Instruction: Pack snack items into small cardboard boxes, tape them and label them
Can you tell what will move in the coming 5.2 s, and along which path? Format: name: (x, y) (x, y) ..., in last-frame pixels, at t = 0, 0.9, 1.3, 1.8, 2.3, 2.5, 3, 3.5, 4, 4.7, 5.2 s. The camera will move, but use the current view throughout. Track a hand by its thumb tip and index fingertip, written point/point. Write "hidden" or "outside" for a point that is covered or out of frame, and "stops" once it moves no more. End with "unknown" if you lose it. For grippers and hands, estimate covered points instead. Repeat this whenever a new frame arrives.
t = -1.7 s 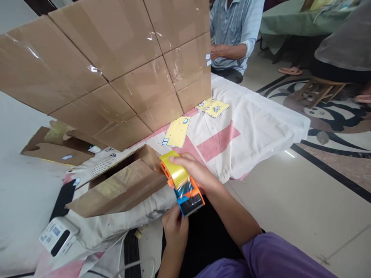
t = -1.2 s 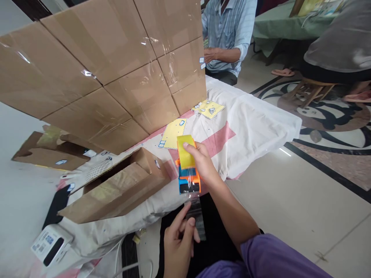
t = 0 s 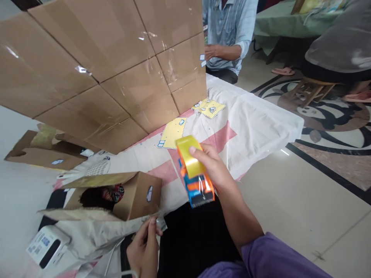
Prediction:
orange and blue tape dispenser: (194, 171) (197, 153) (187, 160) stops
small taped cardboard box: (111, 198) (111, 198) (98, 213) (115, 182) stops
strip of clear tape: (159, 224) (149, 243) (157, 249) (142, 256) (142, 250) (141, 248) (141, 242) (144, 257) (142, 250) (138, 249) (138, 248)
left hand: (155, 221)/(155, 220) (154, 236)/(158, 238) (153, 235)/(159, 238) (131, 259)/(144, 257) (140, 253)/(147, 246) (140, 250)/(141, 233) (143, 250)/(143, 233) (135, 253)/(117, 236) (138, 248)/(121, 232) (143, 254)/(120, 241) (142, 255)/(117, 238)
right hand: (186, 148)/(183, 158) (196, 141)/(204, 136) (114, 248)/(108, 192) (133, 216)/(134, 215) (126, 237)/(131, 226) (127, 231)/(130, 226) (131, 226)/(133, 229) (132, 235)/(131, 238) (134, 238)/(132, 227) (129, 231)/(141, 239) (132, 244)/(139, 238)

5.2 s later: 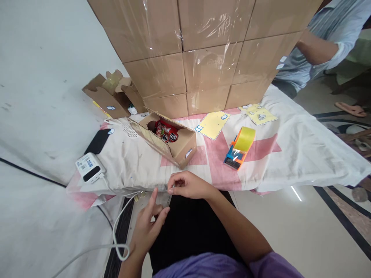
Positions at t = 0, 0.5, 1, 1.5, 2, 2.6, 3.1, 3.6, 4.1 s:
strip of clear tape: (165, 201) (172, 214) (172, 198) (185, 186) (158, 142) (172, 131) (174, 132) (172, 134) hidden
left hand: (165, 208)/(154, 184) (170, 212)/(161, 189) (165, 200)/(165, 185) (158, 130)/(158, 107) (162, 132)/(166, 121) (162, 131)/(161, 117) (165, 132)/(164, 120) (166, 136)/(168, 138) (158, 138)/(165, 142)
right hand: (166, 195)/(170, 194) (178, 203)/(182, 204) (185, 198)/(185, 201) (200, 186)/(179, 184) (170, 147)/(155, 127) (177, 126)/(174, 118) (178, 126)/(185, 113) (254, 133)/(266, 127) (240, 144)/(242, 140)

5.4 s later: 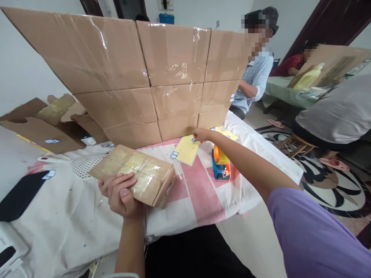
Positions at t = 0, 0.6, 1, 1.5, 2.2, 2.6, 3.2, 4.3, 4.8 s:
small blue-edged white label: (194, 139) (157, 199) (162, 201) (166, 196) (170, 195) (168, 199) (169, 197) (199, 182) (192, 168)
left hand: (125, 189)/(138, 184) (156, 203)/(157, 204) (160, 203)/(162, 208) (163, 198)/(163, 202) (171, 199)/(169, 198) (172, 202)/(168, 202) (166, 206)/(170, 202) (201, 182)/(198, 192) unknown
right hand: (197, 140)/(194, 139) (160, 193)/(162, 183) (164, 195)/(166, 194) (172, 203)/(169, 199) (178, 202)/(175, 201) (178, 204)/(173, 204) (177, 209)/(175, 204) (213, 165)/(209, 169) (212, 163)/(210, 164)

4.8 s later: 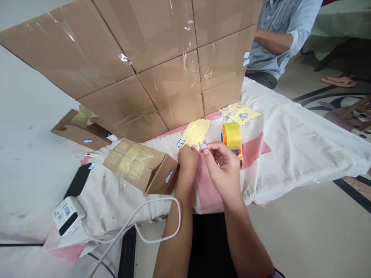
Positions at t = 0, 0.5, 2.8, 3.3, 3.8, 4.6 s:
small taped cardboard box: (141, 166) (141, 166) (147, 159) (151, 159) (340, 93) (262, 72)
small blue-edged white label: (195, 156) (194, 147) stops
right hand: (205, 151)/(203, 152) (211, 150)/(209, 153) (168, 188)/(181, 160) (165, 182)/(177, 138) (325, 118)/outside (250, 96)/(251, 94)

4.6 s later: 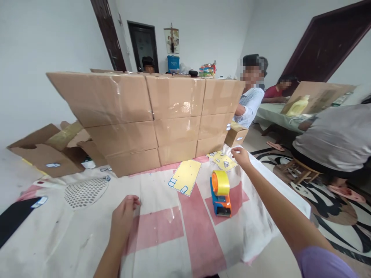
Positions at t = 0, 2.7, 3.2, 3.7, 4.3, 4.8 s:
cardboard box with tabbed flaps: (46, 151) (154, 217) (142, 218) (128, 219) (124, 220) (118, 231)
yellow snack box: (34, 168) (47, 146) (65, 163) (133, 229) (145, 263) outside
left hand: (132, 197)/(137, 201) (54, 157)/(45, 155) unknown
right hand: (231, 151)/(231, 149) (166, 176)/(165, 179) unknown

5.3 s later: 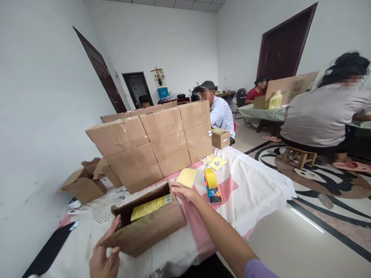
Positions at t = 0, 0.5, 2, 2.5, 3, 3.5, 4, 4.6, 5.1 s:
orange and blue tape dispenser: (212, 185) (212, 185) (212, 185) (212, 185) (212, 185) (212, 185) (211, 184) (199, 194) (200, 195)
cardboard box with tabbed flaps: (145, 221) (144, 217) (148, 213) (151, 213) (152, 215) (152, 211) (152, 202) (148, 203) (148, 203)
left hand: (118, 242)/(119, 220) (118, 235)/(121, 210) (119, 217)/(122, 200) (126, 216)/(117, 206) (138, 216)/(139, 210) (161, 212)/(155, 201) (161, 198)/(153, 185) (199, 203)/(199, 203) (202, 204)/(204, 207)
right hand: (169, 189)/(165, 187) (170, 189)/(165, 187) (169, 189)/(165, 187) (169, 190)/(160, 184) (169, 189)/(165, 188) (170, 187)/(163, 182) (208, 174)/(211, 168) (195, 190)/(192, 176) (201, 182)/(196, 173)

